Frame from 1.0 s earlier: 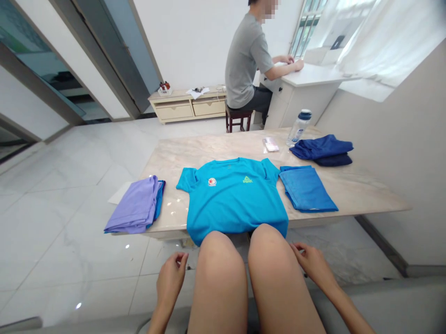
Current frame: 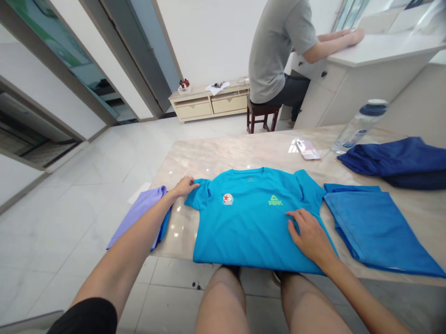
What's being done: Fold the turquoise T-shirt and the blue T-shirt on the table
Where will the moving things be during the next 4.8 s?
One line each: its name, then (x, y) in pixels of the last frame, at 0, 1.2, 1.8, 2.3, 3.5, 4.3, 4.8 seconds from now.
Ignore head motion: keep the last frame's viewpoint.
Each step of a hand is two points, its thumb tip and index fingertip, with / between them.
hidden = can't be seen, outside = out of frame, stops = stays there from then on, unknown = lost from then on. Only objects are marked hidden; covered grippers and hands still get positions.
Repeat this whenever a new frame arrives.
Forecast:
turquoise T-shirt: (255, 219) (264, 221) (250, 220) (250, 218) (242, 221) (246, 223) (246, 225)
left hand: (201, 181)/(193, 183) (235, 201)/(234, 188) (222, 207)/(219, 193) (228, 214)/(233, 200) (229, 216)/(233, 202) (222, 187)/(218, 179) (218, 194)/(214, 191)
right hand: (289, 220)/(285, 216) (290, 219)/(285, 216) (302, 188)/(302, 184) (311, 181)/(317, 183) (257, 219)/(249, 205) (274, 194)/(271, 183) (278, 187)/(281, 181)

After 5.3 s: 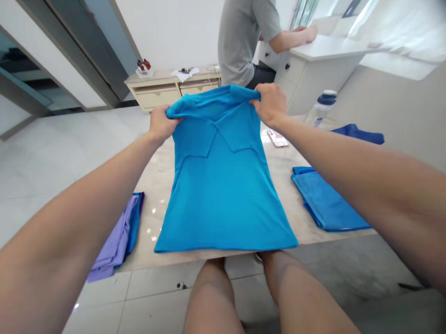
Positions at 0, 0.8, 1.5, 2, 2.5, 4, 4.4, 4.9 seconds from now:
turquoise T-shirt: (223, 176) (221, 183) (221, 186) (219, 196) (226, 204) (206, 203) (210, 204) (210, 201)
left hand: (181, 118)/(177, 119) (177, 204)/(184, 200) (179, 213)/(181, 213) (277, 228)/(262, 222) (282, 226)/(279, 233) (173, 223)/(174, 217) (186, 194)/(184, 189) (181, 193)/(183, 191)
right hand: (251, 98)/(255, 96) (259, 203)/(256, 203) (265, 212)/(262, 214) (280, 184)/(277, 186) (263, 178)/(270, 180) (224, 222)/(220, 218) (225, 173)/(225, 166) (235, 182)/(236, 183)

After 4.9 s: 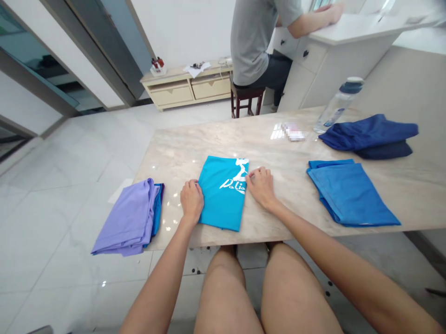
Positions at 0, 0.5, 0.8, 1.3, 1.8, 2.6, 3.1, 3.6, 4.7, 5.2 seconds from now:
turquoise T-shirt: (223, 192) (222, 199) (222, 199) hidden hidden (237, 203) (239, 208) hidden outside (116, 225)
left hand: (197, 185)/(198, 183) (209, 183)/(202, 192) (211, 186)/(207, 191) (159, 173)/(171, 162) unknown
right hand: (248, 175)/(249, 176) (238, 187)/(244, 193) (235, 188)/(242, 191) (284, 131)/(277, 146) unknown

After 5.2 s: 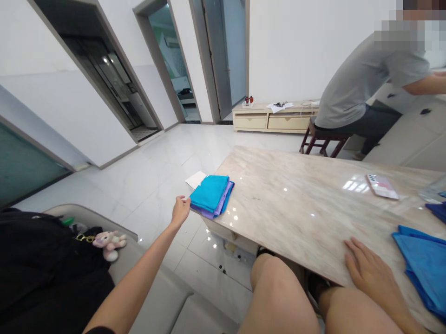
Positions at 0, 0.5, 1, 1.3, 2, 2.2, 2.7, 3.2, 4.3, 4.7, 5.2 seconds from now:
left hand: (193, 195)/(190, 194) (231, 196)/(233, 185) (252, 214)/(253, 214) (278, 294)/(273, 259) (304, 319)/(301, 278) (299, 314)/(291, 269) outside/(269, 285) outside/(270, 291) outside/(265, 296) outside/(267, 301) outside/(266, 305)
right hand: (347, 256)/(343, 242) (348, 259)/(346, 243) (344, 254)/(340, 241) (375, 294)/(333, 277) outside outside outside outside outside outside outside

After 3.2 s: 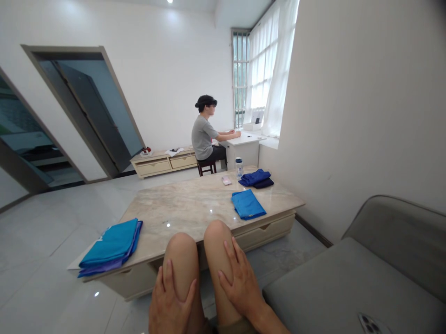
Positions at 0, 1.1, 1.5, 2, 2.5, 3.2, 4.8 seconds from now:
blue Yantai Marathon T-shirt: (247, 204) (247, 204) (247, 204) (247, 204) (247, 204) (247, 204) (236, 180)
left hand: (190, 277)/(166, 260) (187, 283)/(164, 266) (187, 284)/(165, 267) (186, 286)/(164, 269) stops
right hand: (224, 270)/(226, 242) (224, 269)/(227, 242) (224, 269)/(228, 244) (223, 269)/(229, 244) (224, 270)/(229, 245) (225, 270)/(230, 245) (241, 161)/(244, 161)

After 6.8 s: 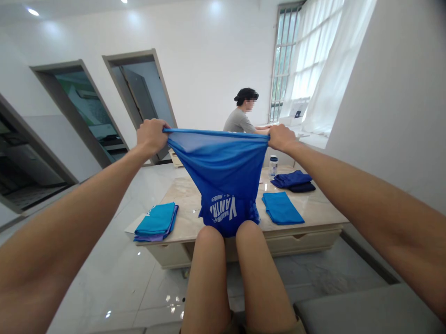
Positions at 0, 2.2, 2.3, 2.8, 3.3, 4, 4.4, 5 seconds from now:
blue Yantai Marathon T-shirt: (223, 176) (226, 157) (216, 164) (203, 199) (207, 203) (241, 208) (232, 207) (229, 211)
left hand: (168, 135)/(169, 131) (231, 191)/(240, 198) (225, 199)/(235, 208) (199, 225)/(200, 221) (210, 226)/(211, 229) (236, 216)/(235, 209) (201, 207)/(199, 208) (206, 208)/(205, 208)
right hand: (268, 143)/(267, 138) (193, 150)/(189, 146) (184, 174)/(175, 167) (235, 204)/(229, 205) (218, 212)/(221, 213) (250, 201)/(247, 200) (250, 205)/(249, 199) (239, 200)/(241, 195)

